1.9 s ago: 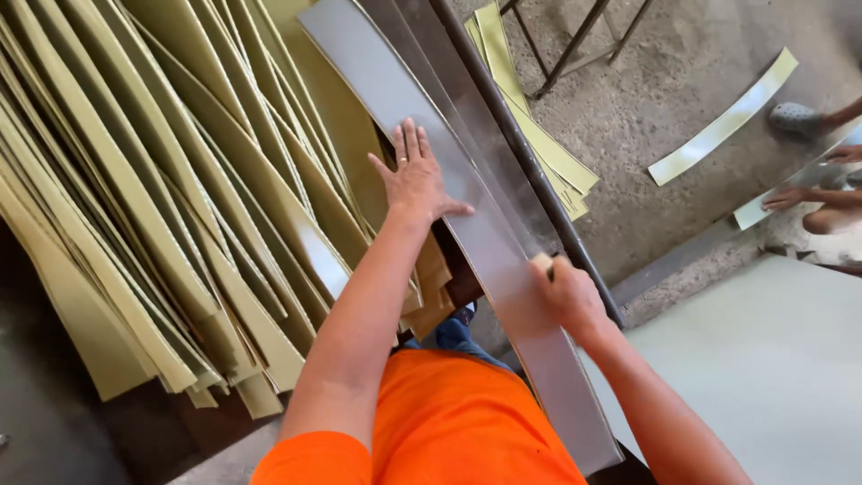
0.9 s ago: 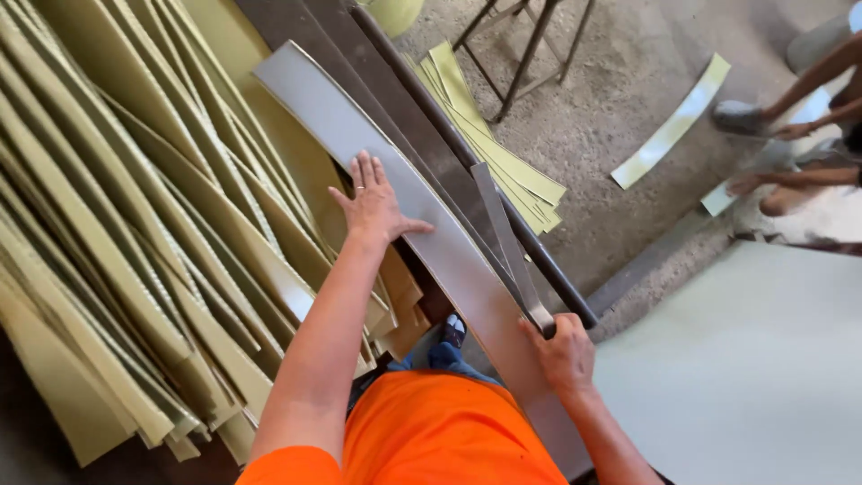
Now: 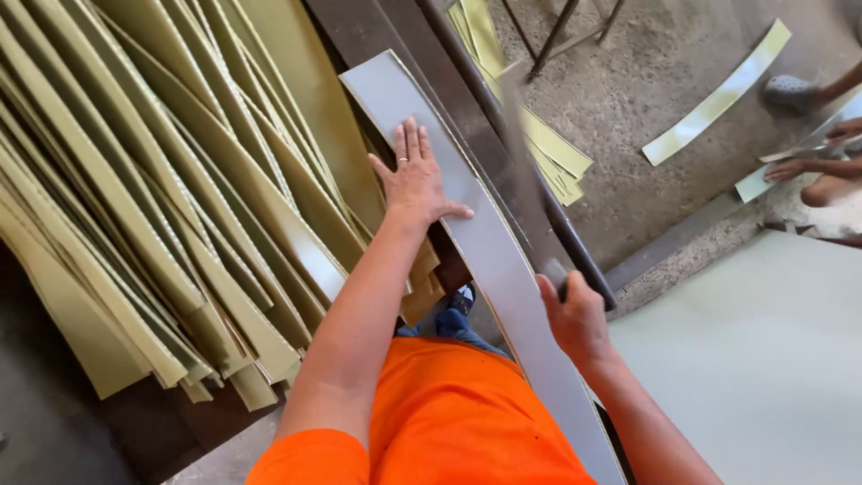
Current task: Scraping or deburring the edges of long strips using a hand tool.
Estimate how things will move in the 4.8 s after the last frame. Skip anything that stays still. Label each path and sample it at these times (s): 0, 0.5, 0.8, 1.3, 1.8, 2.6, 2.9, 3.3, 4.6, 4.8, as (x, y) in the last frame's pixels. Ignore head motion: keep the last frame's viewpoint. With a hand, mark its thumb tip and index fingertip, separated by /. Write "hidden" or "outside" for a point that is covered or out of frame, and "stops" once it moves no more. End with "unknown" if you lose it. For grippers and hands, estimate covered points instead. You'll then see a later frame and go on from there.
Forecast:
flat metal hand tool with black handle: (532, 202) (495, 205) (509, 211) (524, 187) (554, 129) (467, 128) (449, 132) (454, 158) (625, 287) (588, 316)
long curved grey and yellow strip: (505, 276) (499, 267) (499, 266) (503, 279) (491, 265) (483, 258) (486, 257) (491, 270) (543, 277) (558, 247)
left hand: (471, 223)/(416, 124) (471, 221)/(414, 126) (471, 219)/(416, 124) (462, 202)/(419, 109) (449, 202)/(389, 103) (449, 203)/(392, 108) (450, 204)/(392, 109) (450, 206)/(392, 110) (580, 274)/(538, 244) (619, 253)/(567, 240)
right hand: (540, 281)/(564, 298) (527, 269)/(555, 281) (535, 275)/(561, 289) (536, 262)/(556, 281) (538, 239)/(553, 253) (488, 194)/(514, 209) (483, 177)/(508, 193) (492, 214)/(520, 231) (614, 356)/(627, 367) (604, 371)/(617, 370)

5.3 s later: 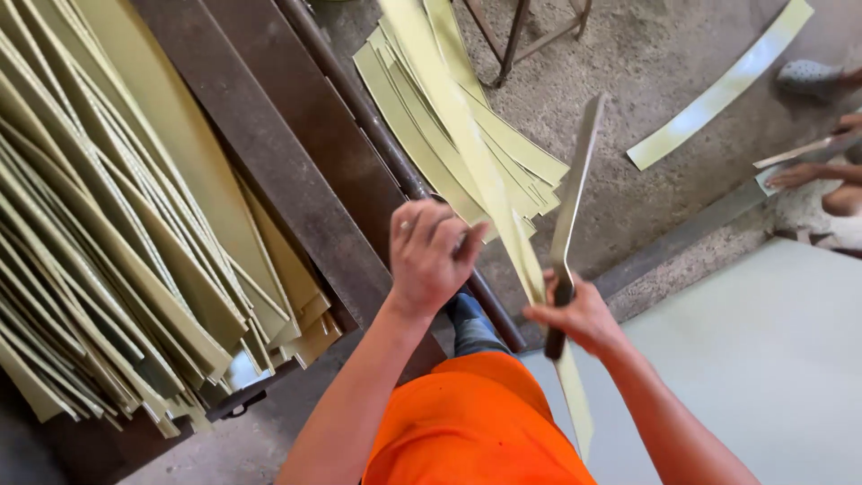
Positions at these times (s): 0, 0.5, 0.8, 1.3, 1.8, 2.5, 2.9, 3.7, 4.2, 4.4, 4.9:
flat metal hand tool with black handle: (568, 222) (501, 188) (590, 241) (506, 267) (401, 257) (397, 263) (406, 274) (433, 295) (464, 293) (499, 319) (470, 347)
long curved grey and yellow strip: (498, 209) (465, 143) stops
long curved grey and yellow strip: hidden hidden hidden outside outside (40, 250) (216, 149) (258, 131) (276, 143) (276, 155) (279, 151)
left hand: (488, 222)/(463, 231) (299, 350)/(283, 367) (109, 348)/(87, 367) (96, 322)/(107, 330) (22, 352)/(23, 346) (205, 373)/(212, 347) (300, 240)/(294, 254) (357, 216)/(330, 183) (375, 223)/(339, 189) (363, 221)/(339, 191) (356, 223)/(338, 191)
right hand: (531, 314)/(543, 289) (514, 222)/(527, 224) (587, 297)/(603, 305) (490, 288)/(499, 277) (436, 328)/(449, 316) (436, 339)/(459, 339) (449, 336)/(468, 328) (468, 340)/(487, 345) (501, 338)/(505, 335) (521, 349)/(528, 377) (509, 393)/(520, 408)

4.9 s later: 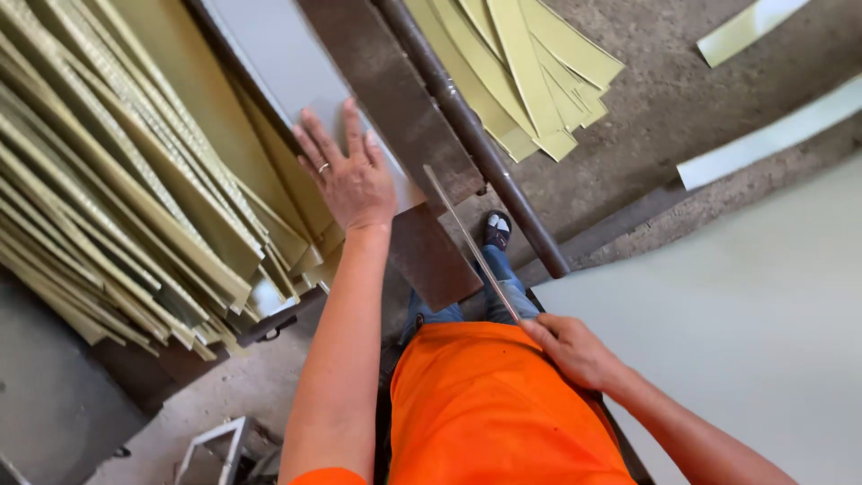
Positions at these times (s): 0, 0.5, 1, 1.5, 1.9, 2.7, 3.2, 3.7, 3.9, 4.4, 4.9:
flat metal hand tool with black handle: (492, 276) (550, 261) (470, 238) (467, 236) (504, 239) (486, 216) (555, 102) (529, 82) (538, 74) (443, 208) (479, 123)
long curved grey and yellow strip: (280, 47) (300, 60) (277, 45) (284, 65) (281, 73) (275, 91) (279, 64) (279, 52) (274, 50) (271, 54) (269, 39)
left hand: (372, 137)/(351, 98) (380, 133)/(359, 97) (378, 133)/(355, 94) (371, 133)/(343, 95) (368, 139)/(341, 99) (351, 131)/(326, 92) (344, 109)/(315, 71) (344, 94)/(315, 49) (346, 104)/(317, 63) (345, 107)/(318, 66) (351, 112)/(326, 77)
right hand: (528, 324)/(538, 338) (557, 279)/(563, 309) (499, 278)/(513, 302) (500, 280)/(493, 293) (517, 267)/(510, 283) (504, 285)/(514, 292) (547, 192)/(523, 212) (539, 161)/(527, 191) (529, 172)/(514, 201) (457, 252)/(473, 263) (482, 161)/(483, 191)

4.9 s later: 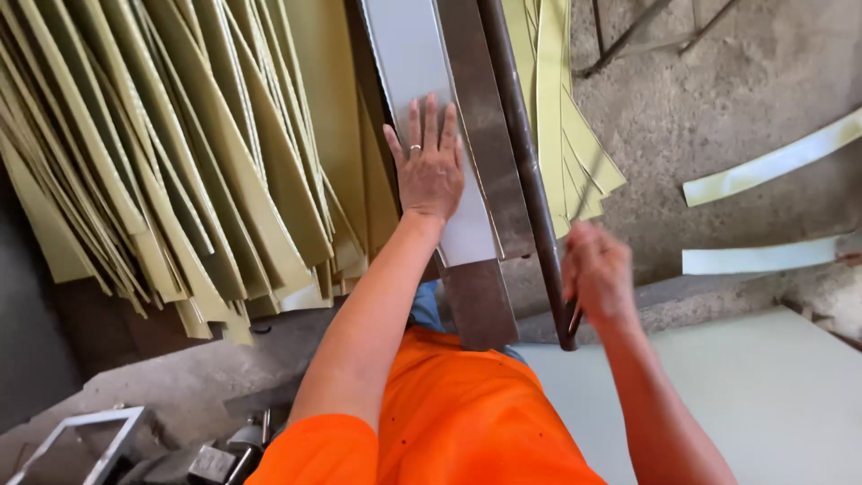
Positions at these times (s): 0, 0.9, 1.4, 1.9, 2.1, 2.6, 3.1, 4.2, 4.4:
flat metal hand tool with black handle: (586, 195) (561, 298) (606, 338) (524, 326) (607, 309) (543, 307) (582, 270) (520, 371) (582, 342)
long curved grey and yellow strip: (412, 70) (424, 131) (433, 146) (431, 136) (429, 140) (429, 134) (438, 150) (442, 192) (440, 198)
left hand: (455, 150)/(446, 115) (472, 188)/(463, 148) (469, 201)/(469, 163) (469, 202)/(470, 162) (468, 200)/(460, 162) (468, 200)/(460, 161) (476, 209)/(464, 172) (474, 222)/(474, 186) (474, 224)/(475, 188)
right hand: (579, 226)/(570, 249) (547, 360)/(569, 363) (611, 356)/(589, 368) (535, 362)/(538, 384) (612, 320)/(588, 341) (542, 339)/(544, 366) (517, 316)/(553, 319) (553, 381)/(550, 405) (565, 359)/(560, 387)

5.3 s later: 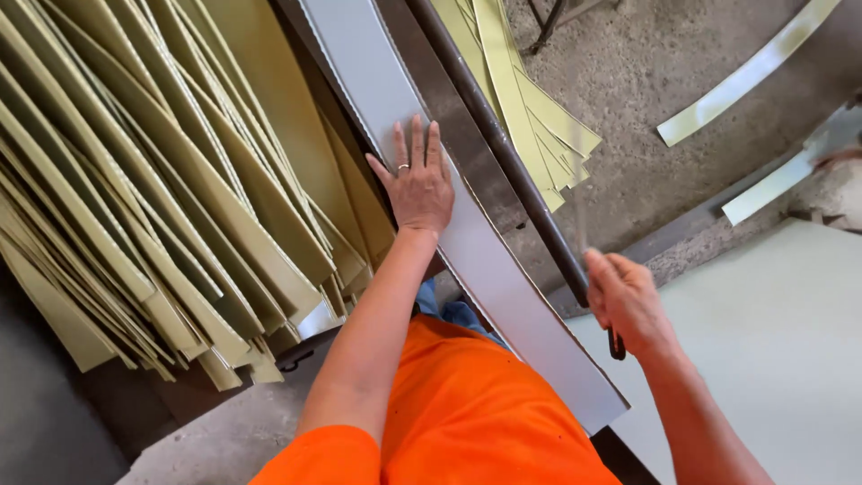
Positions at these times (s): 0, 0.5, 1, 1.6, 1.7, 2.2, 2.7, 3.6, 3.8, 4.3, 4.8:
flat metal hand tool with black handle: (585, 236) (566, 206) (482, 213) (516, 193) (482, 207) (531, 163) (499, 194) (456, 173) (453, 183) (484, 163) (496, 151)
long curved grey and yellow strip: (442, 209) (443, 213) (445, 213) (457, 226) (456, 223) (466, 241) (466, 234) (455, 227) (453, 229) (452, 218) (467, 232)
left hand: (441, 159)/(431, 125) (438, 160)/(423, 126) (434, 155)/(421, 120) (414, 128)/(396, 94) (414, 128)/(395, 94) (417, 131)/(398, 96) (412, 106)/(392, 74) (412, 124)/(399, 86) (407, 117)/(396, 83) (382, 68)/(368, 28) (403, 82)/(385, 42)
right hand: (590, 257)/(595, 288) (576, 215)/(575, 252) (503, 252)/(524, 283) (535, 193)/(540, 229) (508, 242)/(528, 269) (527, 192)/(540, 228) (512, 233)/(531, 262) (492, 181)/(508, 216) (472, 214)/(492, 245) (515, 160)/(516, 195) (491, 220)/(525, 226)

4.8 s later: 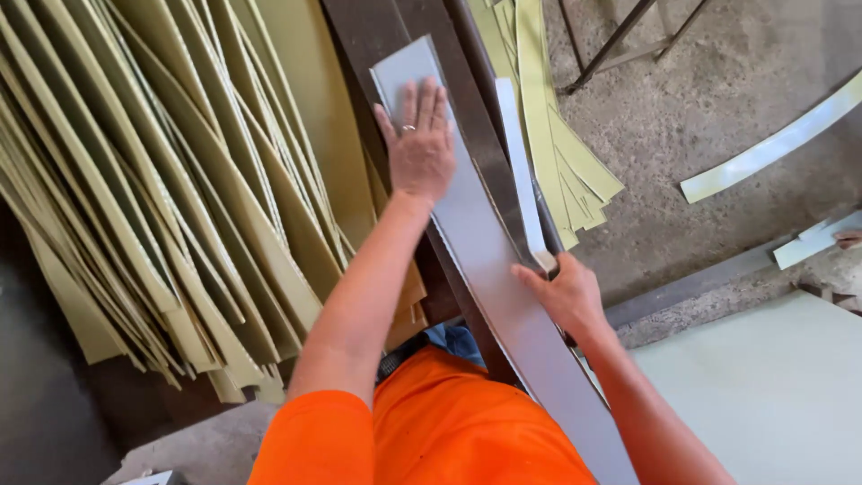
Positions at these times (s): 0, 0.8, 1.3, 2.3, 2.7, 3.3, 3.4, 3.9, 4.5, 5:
flat metal hand tool with black handle: (528, 202) (566, 295) (540, 284) (534, 233) (568, 245) (557, 293) (602, 311) (567, 194) (515, 261) (512, 285)
long curved grey and yellow strip: (490, 276) (522, 332) (519, 330) (516, 326) (513, 330) (530, 354) (527, 358) (509, 268) (413, 179) (414, 173)
left hand: (444, 124)/(433, 85) (456, 182)/(441, 147) (457, 179)/(442, 144) (455, 183)/(441, 148) (455, 183)/(443, 149) (455, 188)/(441, 153) (455, 183)/(442, 150) (492, 281)/(470, 241) (469, 262)/(422, 227) (431, 232)/(424, 240)
right hand: (515, 268)/(548, 277) (587, 308)/(586, 340) (546, 310)/(564, 340) (536, 260)/(548, 290) (560, 271)/(565, 301) (565, 361)/(585, 390) (580, 380)/(617, 399) (533, 259)/(556, 270) (531, 332)/(542, 332) (531, 358)/(543, 360)

